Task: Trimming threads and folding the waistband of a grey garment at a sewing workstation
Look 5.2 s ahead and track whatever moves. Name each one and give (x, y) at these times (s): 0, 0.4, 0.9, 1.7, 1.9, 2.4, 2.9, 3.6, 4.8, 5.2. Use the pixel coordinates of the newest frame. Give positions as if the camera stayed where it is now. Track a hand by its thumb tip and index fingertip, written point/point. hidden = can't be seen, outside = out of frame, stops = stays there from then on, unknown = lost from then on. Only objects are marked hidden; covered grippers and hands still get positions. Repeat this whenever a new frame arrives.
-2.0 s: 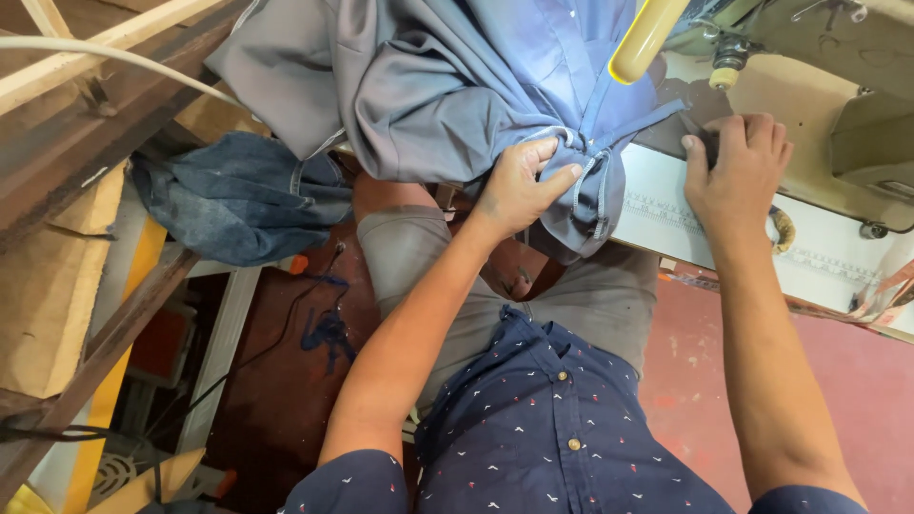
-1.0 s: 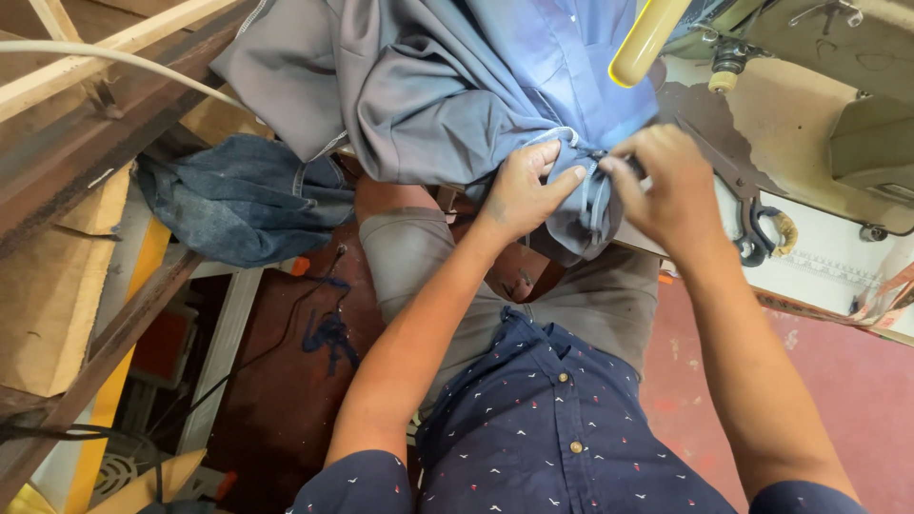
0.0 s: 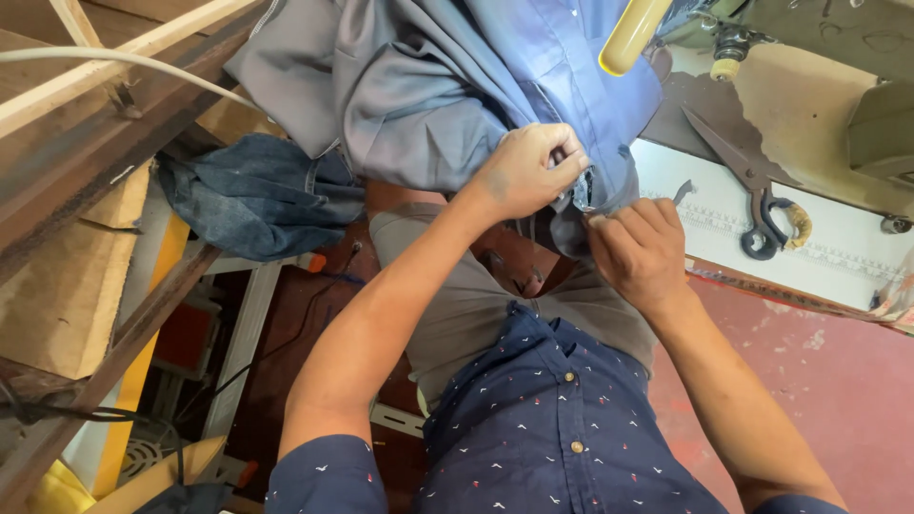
grey garment: (471, 97) (468, 99) (461, 105) (472, 116) (475, 118) (476, 125) (487, 108) (478, 107) (472, 105) (469, 106)
narrow grey fabric strip: (591, 214) (588, 207) (684, 248) hidden hidden hidden hidden hidden hidden hidden
left hand: (584, 163)/(574, 170) (580, 160)/(568, 164) (556, 154)/(548, 175) (561, 199)/(556, 212) (545, 221)/(533, 229) (556, 199)/(545, 164) (497, 174)/(474, 115) (494, 175)/(474, 116) (474, 168)/(477, 124) (472, 162)/(476, 124)
right hand: (595, 215)/(599, 233) (588, 214)/(591, 215) (691, 320)/(689, 321) (652, 261)/(648, 238) (591, 208)/(582, 186) (622, 184)/(614, 156) (619, 177)/(613, 147) (610, 217)/(608, 228) (542, 189)/(552, 206) (486, 178)/(496, 179)

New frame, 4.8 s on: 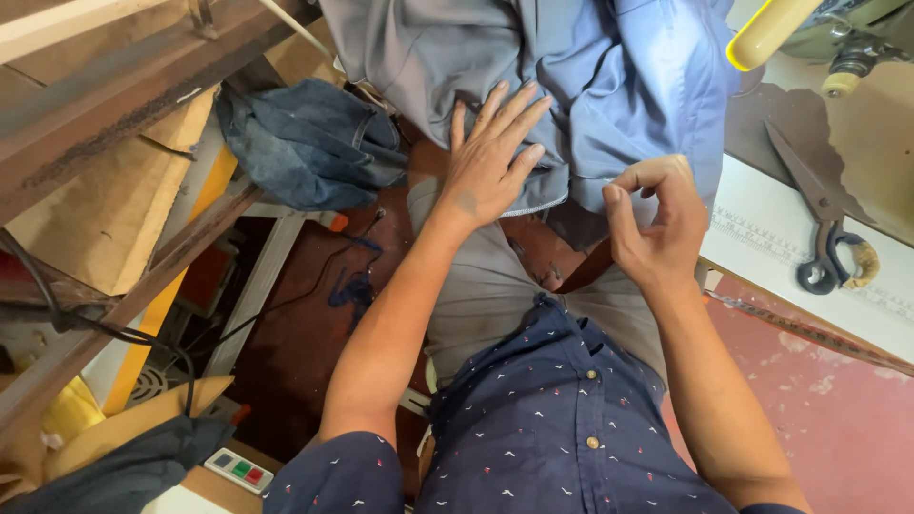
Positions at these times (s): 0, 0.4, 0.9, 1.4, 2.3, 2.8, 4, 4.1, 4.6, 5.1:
grey garment: (550, 79) (547, 79) (555, 96) (552, 95) (547, 101) (548, 105) (539, 106) (542, 105) stops
left hand: (538, 146)/(549, 100) (537, 140)/(547, 101) (586, 168)/(600, 146) (606, 193)/(618, 172) (604, 191)/(615, 172) (603, 203)/(615, 172) (601, 205)/(614, 169) (602, 201)/(614, 175) (597, 193)/(606, 184) (597, 195)/(605, 184)
right hand: (617, 178)/(622, 198) (550, 159)/(562, 162) (660, 230)/(666, 229) (643, 205)/(650, 200) (650, 197)/(651, 200) (616, 203)/(625, 195) (676, 213)/(651, 232) (684, 200)/(665, 208) (695, 200)/(692, 197) (693, 201)/(692, 205)

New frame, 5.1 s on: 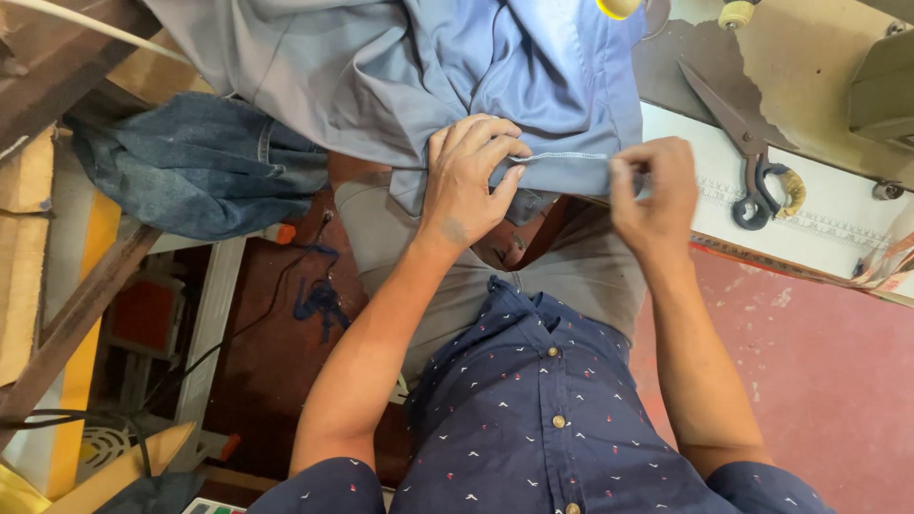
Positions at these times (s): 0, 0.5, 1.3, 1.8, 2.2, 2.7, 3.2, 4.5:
grey garment: (443, 79) (441, 77) (427, 63) (424, 65) (425, 60) (428, 57) (427, 59) (419, 61)
left hand: (520, 172)/(525, 159) (523, 169)/(527, 158) (522, 168)/(527, 158) (524, 168)/(527, 157) (562, 168)/(559, 143) (605, 181)/(624, 154) (608, 182)/(621, 153) (618, 197)/(631, 150)
right hand: (618, 160)/(617, 165) (615, 164)/(619, 169) (627, 171)/(634, 163) (658, 140)/(657, 146) (646, 157)/(647, 154) (640, 158)/(642, 153) (665, 134)/(659, 137) (641, 167)/(644, 153)

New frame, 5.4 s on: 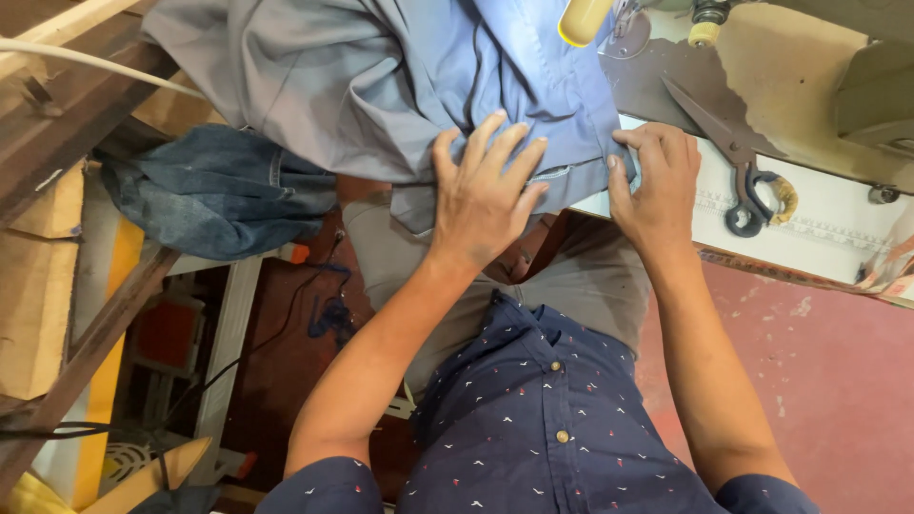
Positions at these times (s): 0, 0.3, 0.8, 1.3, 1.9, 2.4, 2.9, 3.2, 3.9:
grey garment: (414, 89) (422, 94) (422, 95) (426, 91) (419, 41) (395, 98) (392, 90) (392, 82) (398, 98)
left hand: (548, 183)/(544, 142) (512, 189)/(495, 149) (510, 187)/(496, 147) (435, 219)/(409, 185) (390, 193)/(400, 156) (355, 212)/(323, 200) (366, 190)/(363, 194) (248, 181)/(250, 178) (354, 230)/(366, 183)
right hand: (612, 158)/(616, 137) (592, 172)/(596, 150) (554, 173)/(555, 177) (545, 251)/(550, 249) (441, 220)/(434, 157) (507, 165)/(487, 157) (526, 157)/(523, 152) (519, 183)/(501, 152) (537, 129)/(528, 105)

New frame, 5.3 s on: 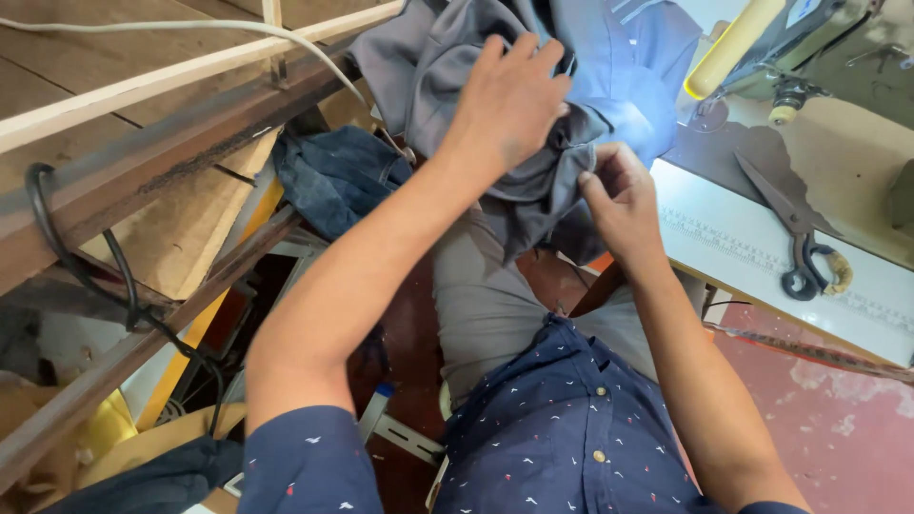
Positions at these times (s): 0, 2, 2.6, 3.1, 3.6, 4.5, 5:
grey garment: (550, 107) (506, 71) (469, 77) (533, 103) (531, 52) (530, 32) (530, 32)
right hand: (582, 174)/(581, 164) (638, 27)/(673, 48) (582, 89)/(594, 86) (660, 200)/(674, 183) (660, 211)/(672, 195) (658, 215)/(662, 220) (656, 202)/(658, 201)

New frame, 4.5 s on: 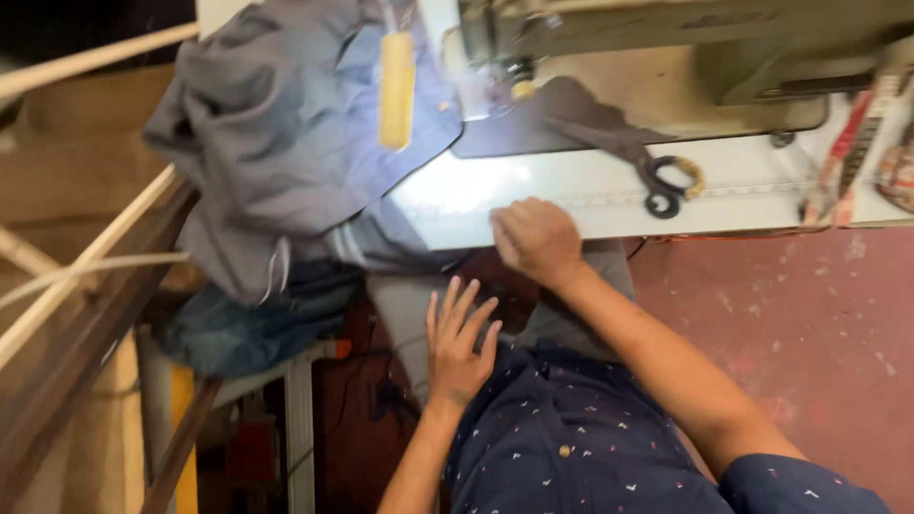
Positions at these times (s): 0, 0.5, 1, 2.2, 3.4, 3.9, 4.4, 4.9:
grey garment: (300, 136) (300, 136) (295, 125) (303, 151) (292, 144) (286, 141) (282, 145) (274, 149)
large tailor's scissors: (628, 148) (628, 148) (628, 148) (561, 162) (639, 156) (639, 158) (535, 162) (539, 159)
left hand: (500, 324)/(495, 299) (484, 304)/(477, 288) (446, 98)/(428, 102) (416, 147)/(419, 152) (507, 200)/(484, 201) (429, 135)/(421, 119) (404, 129)/(404, 132) (451, 143)/(414, 126)
right hand: (495, 224)/(502, 226) (488, 213)/(491, 210) (487, 208)/(490, 207) (507, 160)/(523, 154) (588, 127)/(598, 125) (581, 126)/(595, 122) (488, 155)/(501, 153) (502, 151)/(511, 154)

